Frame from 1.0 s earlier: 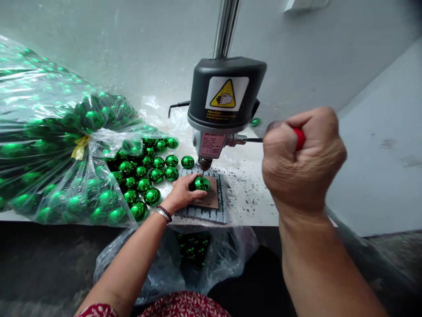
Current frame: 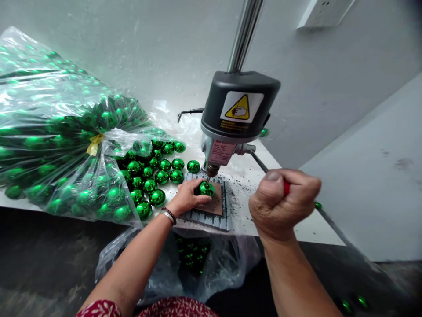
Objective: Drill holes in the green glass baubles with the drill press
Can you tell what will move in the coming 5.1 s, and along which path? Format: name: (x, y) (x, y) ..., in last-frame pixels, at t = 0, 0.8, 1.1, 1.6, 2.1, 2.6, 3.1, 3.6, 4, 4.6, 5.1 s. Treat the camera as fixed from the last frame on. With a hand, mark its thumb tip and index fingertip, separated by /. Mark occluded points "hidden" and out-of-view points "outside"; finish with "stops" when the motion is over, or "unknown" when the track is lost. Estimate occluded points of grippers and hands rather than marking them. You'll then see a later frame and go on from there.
green glass bauble: (206, 190) (200, 208) hidden hidden hidden hidden hidden hidden hidden hidden hidden
green glass bauble: (157, 197) (157, 197) (157, 197) (180, 189) (196, 185) (203, 188) (204, 189) (207, 190) (204, 190) (197, 186) (204, 189)
drill press lever with red knob: (282, 187) (306, 136) (305, 138) (311, 135) (311, 136) (310, 138) (302, 156) (304, 157) (311, 140) stops
left hand: (210, 198)/(208, 182) (204, 218)/(202, 197) (159, 205)/(166, 192) (182, 190)/(181, 181) (203, 187)/(199, 177) (207, 198)/(204, 177) (210, 197)/(204, 178) (212, 199)/(206, 180) (209, 200)/(206, 186) (202, 186)/(197, 177) (210, 197)/(205, 179)
right hand: (270, 177)/(269, 176) (301, 120)/(291, 131) (303, 122)/(286, 127) (298, 120)/(287, 130) (301, 123)/(292, 134) (301, 124)/(291, 135) (286, 142)/(286, 147) (287, 146)/(286, 152) (296, 129)/(291, 142) (302, 124)/(293, 138) (300, 124)/(297, 139)

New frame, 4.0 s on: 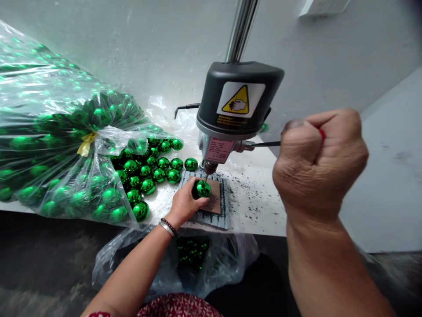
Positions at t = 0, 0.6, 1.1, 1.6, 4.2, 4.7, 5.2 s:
green glass bauble: (202, 189) (195, 185) (202, 188) (204, 189) hidden hidden hidden
green glass bauble: (140, 210) (140, 210) (140, 210) (140, 210) (173, 193) (168, 197) (185, 189)
drill press lever with red knob: (316, 137) (317, 137) (317, 137) (305, 158) hidden (315, 132) (315, 130)
left hand: (207, 200)/(204, 184) (199, 185)/(195, 176) (208, 196)/(203, 177) (210, 198)/(206, 180) (172, 189)/(171, 193) (163, 187)/(178, 191) (191, 195)/(187, 181)
right hand: (300, 125)/(293, 139) (306, 119)/(296, 135) (305, 120)/(300, 136) (288, 147)/(284, 150) unknown

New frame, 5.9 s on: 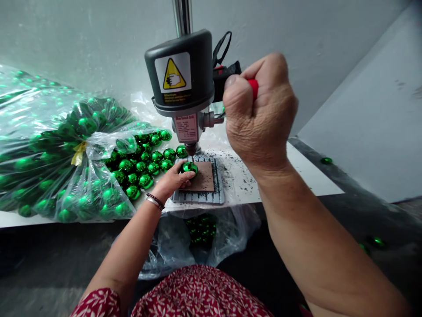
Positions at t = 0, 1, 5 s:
drill press lever with red knob: (250, 89) (248, 122) hidden
left hand: (195, 173)/(190, 162) (201, 179)/(196, 164) (200, 177)/(195, 162)
right hand: (234, 75)/(239, 90) (230, 115)/(233, 118) unknown

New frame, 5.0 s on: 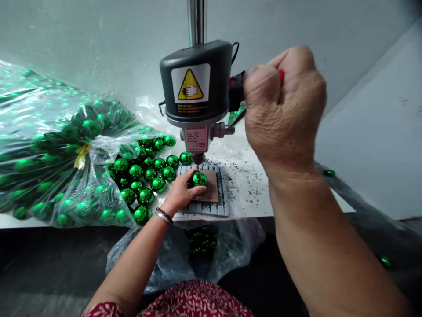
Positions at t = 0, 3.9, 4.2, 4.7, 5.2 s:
green glass bauble: hidden (182, 177) (187, 176) (197, 177) (199, 179)
drill press lever with red knob: hidden (268, 104) (268, 104) (270, 104) (270, 117)
left hand: (204, 187)/(199, 170) (185, 177)/(181, 170) (194, 179)/(188, 170) (202, 185)/(195, 168) (204, 188)/(197, 169)

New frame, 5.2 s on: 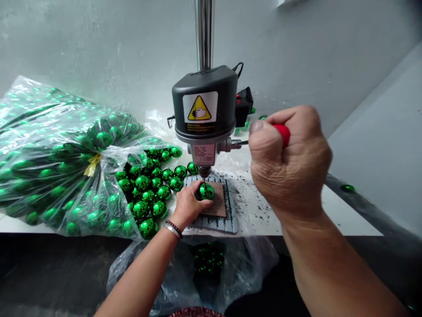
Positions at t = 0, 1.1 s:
drill press lever with red knob: (280, 135) (266, 179)
right hand: (258, 123)/(258, 131) (249, 172)/(250, 171)

